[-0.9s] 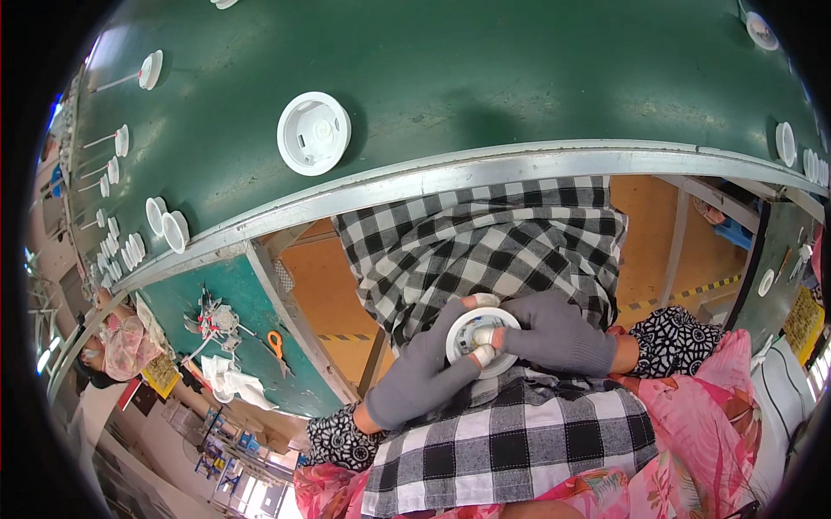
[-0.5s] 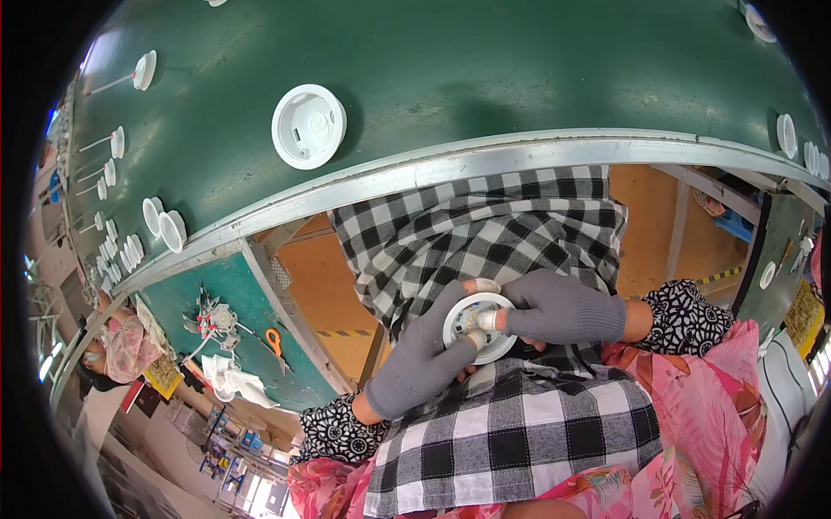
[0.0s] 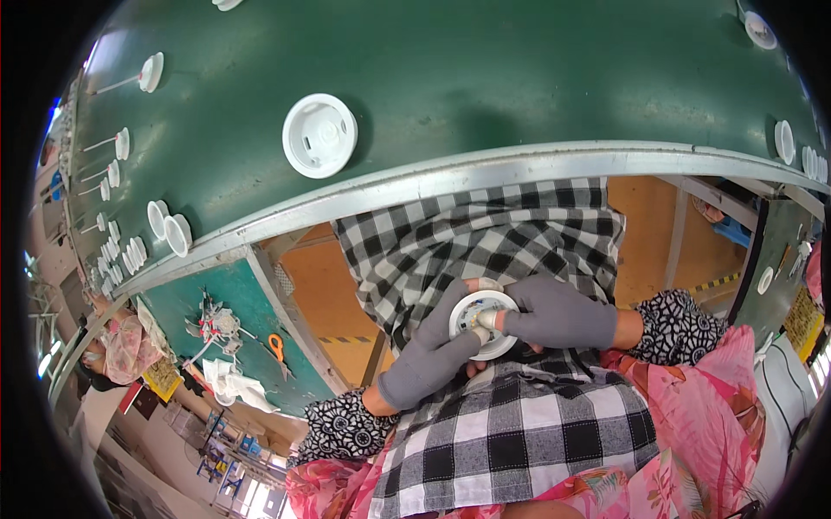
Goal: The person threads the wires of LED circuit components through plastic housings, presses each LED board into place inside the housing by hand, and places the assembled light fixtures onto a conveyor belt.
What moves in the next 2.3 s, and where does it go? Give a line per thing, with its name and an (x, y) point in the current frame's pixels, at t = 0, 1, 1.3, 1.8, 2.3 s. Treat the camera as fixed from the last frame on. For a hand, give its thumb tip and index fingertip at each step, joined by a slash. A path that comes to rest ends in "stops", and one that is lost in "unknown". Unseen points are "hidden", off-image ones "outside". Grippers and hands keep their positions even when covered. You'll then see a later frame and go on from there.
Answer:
round white plastic light fixture: (484, 324) (484, 322) (482, 305) (492, 305) outside
left hand: (480, 337)/(485, 288) (481, 325)/(478, 282) (480, 312)/(477, 266) (492, 310)/(485, 257) (216, 289)/(204, 276)
right hand: (491, 322)/(500, 325) (486, 310)/(485, 305) (498, 296)/(486, 296) (499, 301)/(500, 290) outside

